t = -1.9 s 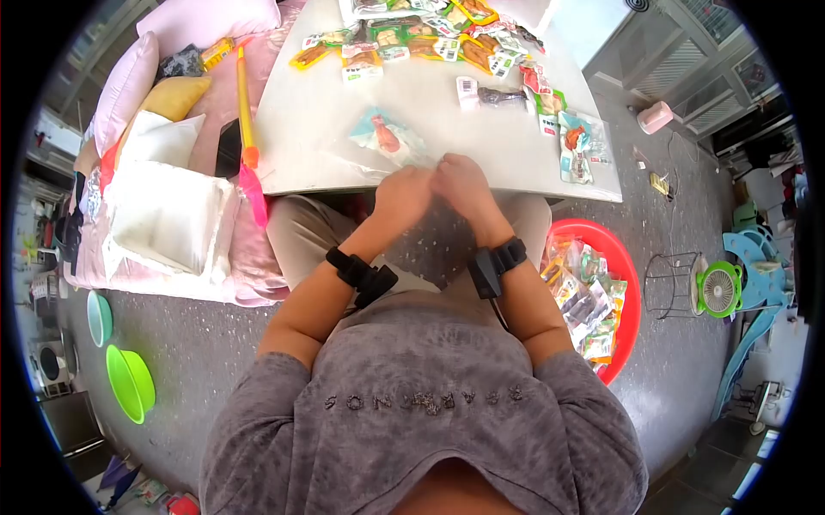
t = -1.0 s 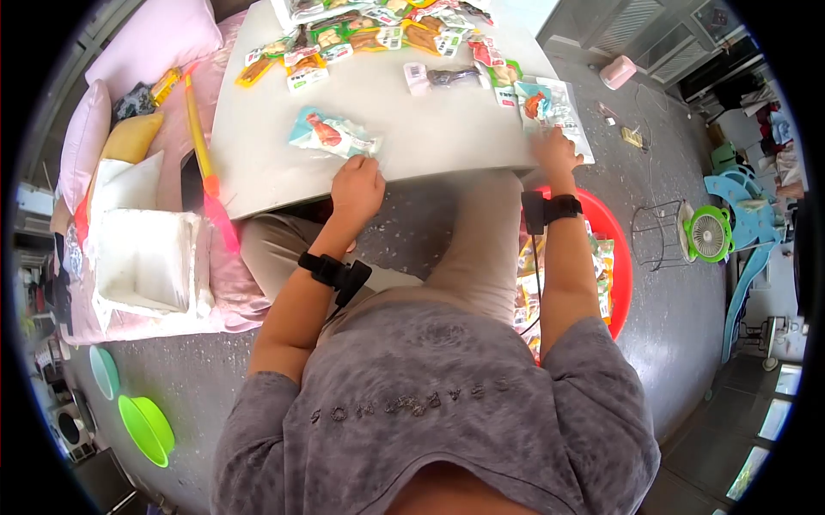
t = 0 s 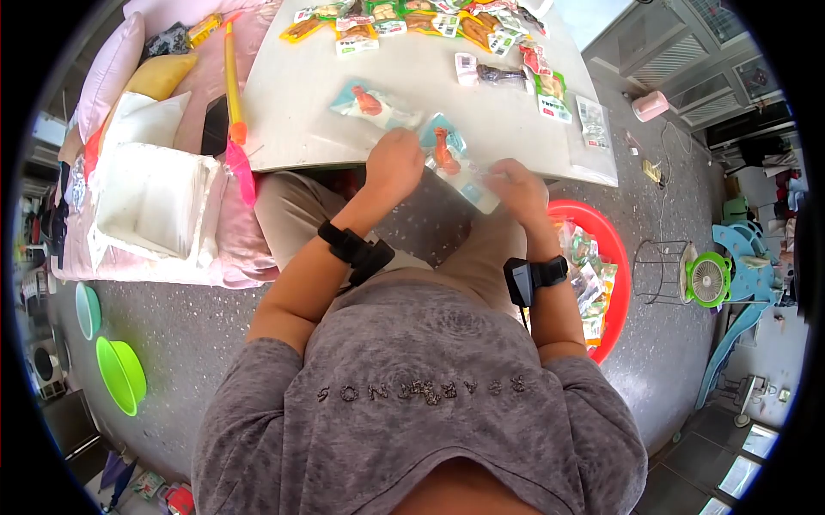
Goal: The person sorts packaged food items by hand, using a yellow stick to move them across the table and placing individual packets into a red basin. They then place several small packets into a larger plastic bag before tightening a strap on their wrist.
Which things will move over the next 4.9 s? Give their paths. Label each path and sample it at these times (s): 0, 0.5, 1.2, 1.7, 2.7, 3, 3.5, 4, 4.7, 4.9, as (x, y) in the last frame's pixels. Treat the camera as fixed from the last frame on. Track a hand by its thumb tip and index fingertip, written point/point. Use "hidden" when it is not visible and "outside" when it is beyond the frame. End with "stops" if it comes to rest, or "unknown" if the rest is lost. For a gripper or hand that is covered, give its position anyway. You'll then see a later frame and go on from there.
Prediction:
clear plastic bag: (371, 113) (368, 118) (369, 116) (369, 116) (370, 125) (371, 123) (364, 122) (356, 123) (336, 109) (325, 98)
teal drumstick snack packet: (374, 106) (369, 107) (371, 107) (370, 107) (351, 103) (356, 99) (346, 102) (357, 107) (344, 95) (332, 86)
teal drumstick snack packet: (456, 161) (452, 156) (452, 157) (444, 153) (382, 134) (370, 135) (363, 132) (343, 136) (318, 123) (301, 109)
left hand: (414, 149)/(412, 146) (419, 149)/(416, 146) (415, 150)/(414, 147) (418, 148)/(416, 143) (413, 158)/(411, 156) (415, 163)/(414, 156) (409, 160)/(408, 153) (409, 165)/(409, 160) (383, 141)/(383, 118) (352, 133)/(355, 111)
right hand: (488, 180)/(494, 174) (481, 169)/(484, 161) (479, 175)/(483, 167) (470, 163)/(472, 157) (437, 141)/(441, 125) (427, 140)/(419, 131) (425, 133)/(424, 133) (408, 143)/(401, 141) (452, 135)/(450, 128) (473, 143)/(473, 136)

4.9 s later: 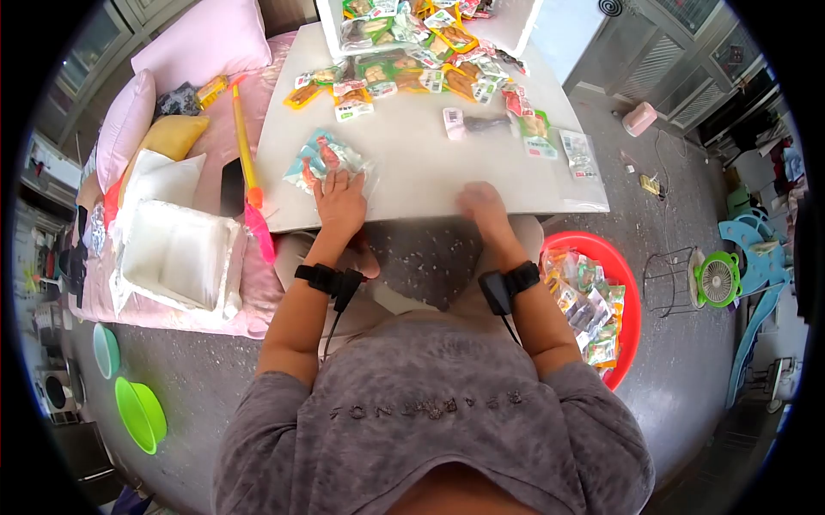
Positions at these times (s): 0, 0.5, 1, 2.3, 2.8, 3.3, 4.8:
clear plastic bag: (330, 165) (315, 158) (301, 158) (287, 159) stops
teal drumstick snack packet: (335, 153) (323, 150) (312, 150) (294, 148) stops
teal drumstick snack packet: (309, 176) (298, 167) (287, 166) (274, 170) stops
yellow stick with orange ends: (244, 144) (244, 144) (244, 144) (239, 145) (303, 164) (395, 136) (449, 135)
green snack packet with white label: hidden hidden hidden (376, 77) (376, 77) hidden (369, 97)
left hand: (356, 195)/(358, 174) (321, 198)/(321, 184) (310, 195)/(304, 194) (254, 188)/(241, 189) (345, 239)/(352, 226) (390, 271)/(393, 261) (364, 273)/(363, 267)
right hand: (463, 196)/(463, 188) (477, 202)/(478, 195) (517, 208)/(517, 203) (518, 234)/(519, 227) (444, 230)/(448, 219) (420, 222)/(421, 220) (496, 217)/(502, 191)

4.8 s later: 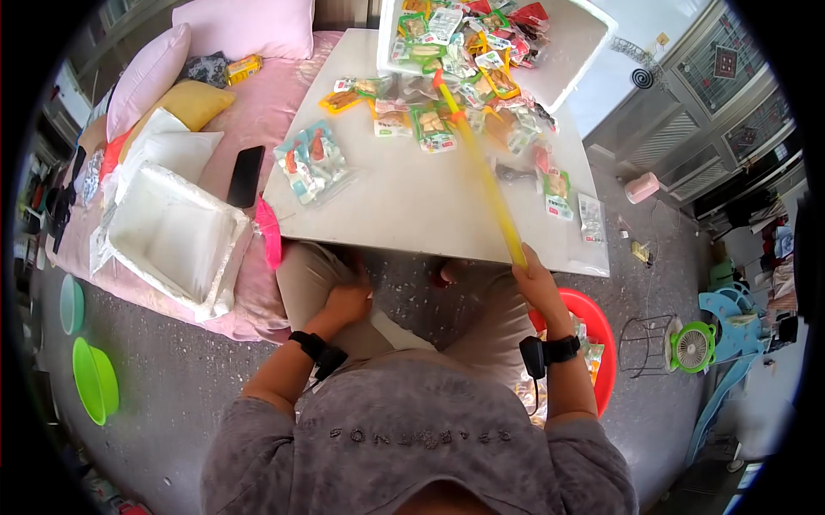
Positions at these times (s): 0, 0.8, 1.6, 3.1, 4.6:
yellow stick with orange ends: (485, 180) (502, 115) (502, 215) (491, 223) (553, 216)
green snack packet with white label: (432, 126) (440, 189) stops
right hand: (516, 269)/(525, 245) (511, 171)/(518, 155) (519, 314)/(528, 290) (522, 321)/(529, 295) (550, 303)/(561, 283)

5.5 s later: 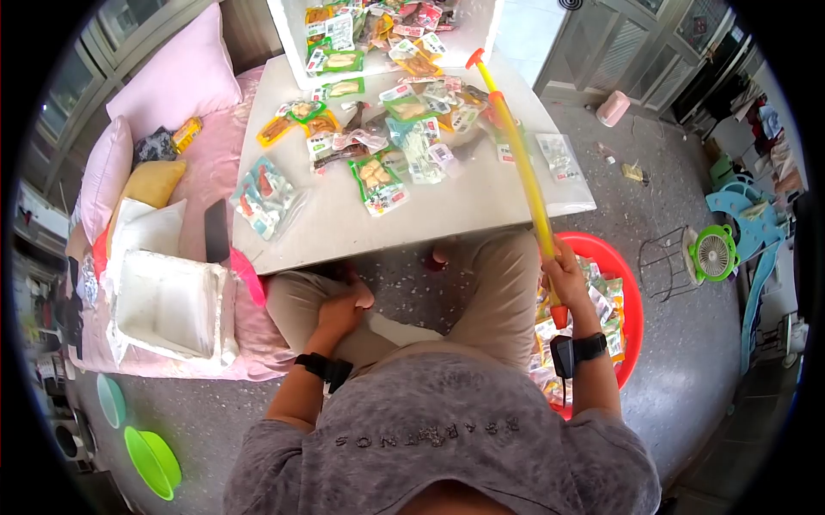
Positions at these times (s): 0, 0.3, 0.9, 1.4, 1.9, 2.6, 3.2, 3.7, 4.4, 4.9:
clear plastic bag: (268, 198) (268, 198) (268, 198) (268, 198) (268, 198) (268, 198) (268, 198) (268, 198) (267, 198) (318, 230)
teal drumstick snack packet: (275, 188) (275, 188) (275, 188) (275, 188) (275, 188) (275, 188) (275, 188) (275, 188) (275, 188) (322, 217)
teal drumstick snack packet: (254, 212) (254, 212) (254, 212) (254, 212) (254, 212) (254, 212) (254, 212) (254, 212) (254, 209) (305, 245)
teal drumstick snack packet: (416, 148) (416, 148) (416, 148) (416, 148) (416, 148) (416, 148) (416, 148) (416, 148) (411, 160) (440, 191)
yellow stick with orange ends: (526, 176) (501, 176) (508, 196) (510, 212) (357, 199) (388, 218) (304, 195) (251, 153) (257, 164) (257, 164)
orange snack packet: (415, 59) (415, 59) (417, 84) (413, 87) (414, 84) (414, 84) (414, 84) (414, 84) (414, 84) hidden
left hand: (361, 308)/(358, 300) (359, 309)/(355, 304) (357, 311)/(355, 304) (360, 313)/(359, 303) (422, 327)/(423, 306) (416, 326)/(418, 309) (362, 250)/(371, 260) (308, 181)/(309, 183) (285, 231)/(282, 227) (364, 251)/(361, 251)
right hand: (546, 260)/(549, 237) (524, 243)/(529, 220) (539, 288)/(543, 261) (537, 301)/(542, 274) (418, 260)/(412, 234) (474, 300)/(466, 273) (375, 238)/(373, 226) (407, 250)/(404, 249) (415, 186)/(423, 171) (472, 188)/(463, 188)

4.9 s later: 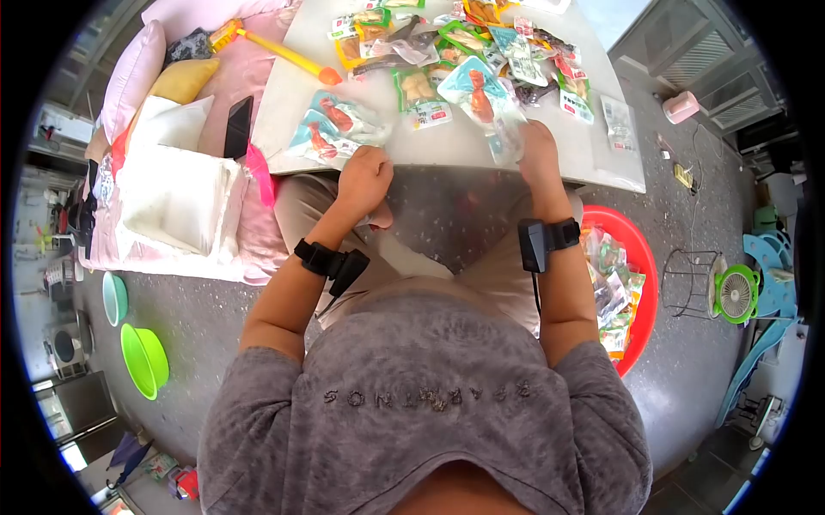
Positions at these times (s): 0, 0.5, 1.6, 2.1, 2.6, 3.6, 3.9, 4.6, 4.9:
clear plastic bag: (340, 131) (341, 138) (349, 137) (348, 140) (347, 141) (350, 150) (362, 144) (367, 137) (373, 140)
teal drumstick snack packet: (324, 145) (332, 151) (321, 149) (329, 155) (328, 157) (328, 166) (336, 165) (343, 156) (346, 156)
teal drumstick snack packet: (487, 106) (437, 138) (457, 160) (454, 159) (441, 156) (409, 149) (380, 141) stops
left hand: (388, 163)/(385, 163) (441, 178)/(434, 162) (386, 159)/(383, 156) (397, 165)/(395, 160) (398, 171)/(396, 163) (407, 163)/(410, 157) (419, 167)/(422, 163) stops
right hand: (523, 124)/(513, 123) (458, 176)/(450, 165) (493, 157)/(487, 149) (488, 155)/(479, 149) (472, 159)/(459, 147) (434, 155)/(427, 144) (422, 152)/(416, 145) (419, 157)/(415, 167) (438, 162)/(436, 173)

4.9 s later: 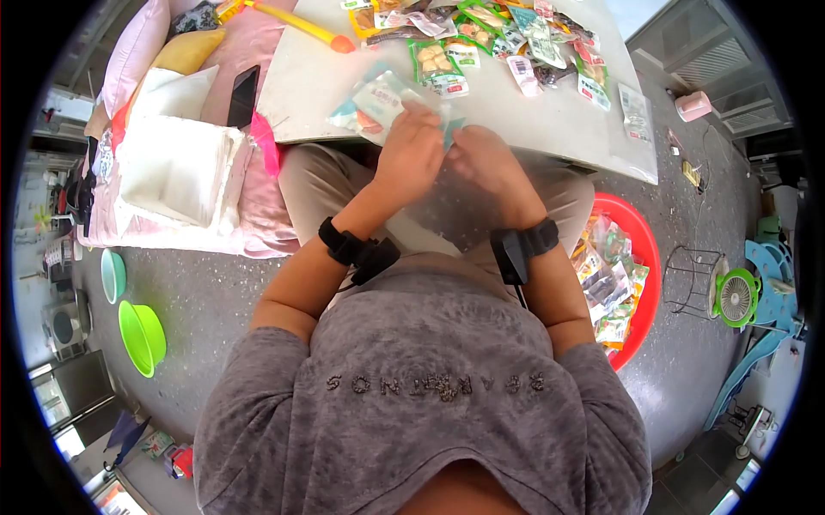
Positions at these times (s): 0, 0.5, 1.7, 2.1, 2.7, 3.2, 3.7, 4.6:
clear plastic bag: (389, 107) (387, 104) (562, 150) (658, 268) (608, 349) hidden hidden hidden
teal drumstick snack packet: (360, 122) (362, 123) (534, 157) hidden hidden hidden hidden hidden
teal drumstick snack packet: (398, 104) (395, 98) (570, 139) (663, 267) (610, 348) hidden hidden hidden
left hand: (438, 142)/(439, 133) (443, 143)/(444, 136) (452, 182)/(456, 163) (412, 199)/(410, 186) (398, 214)/(396, 208) (399, 203)/(400, 195) (266, 158)/(258, 146) (206, 178)/(206, 181)
right hand: (455, 134)/(452, 145) (451, 127)/(442, 130) (609, 175)/(600, 167) (659, 295)/(658, 292) (593, 368)/(588, 371) (604, 315)/(602, 314) (566, 190)/(578, 178) unknown

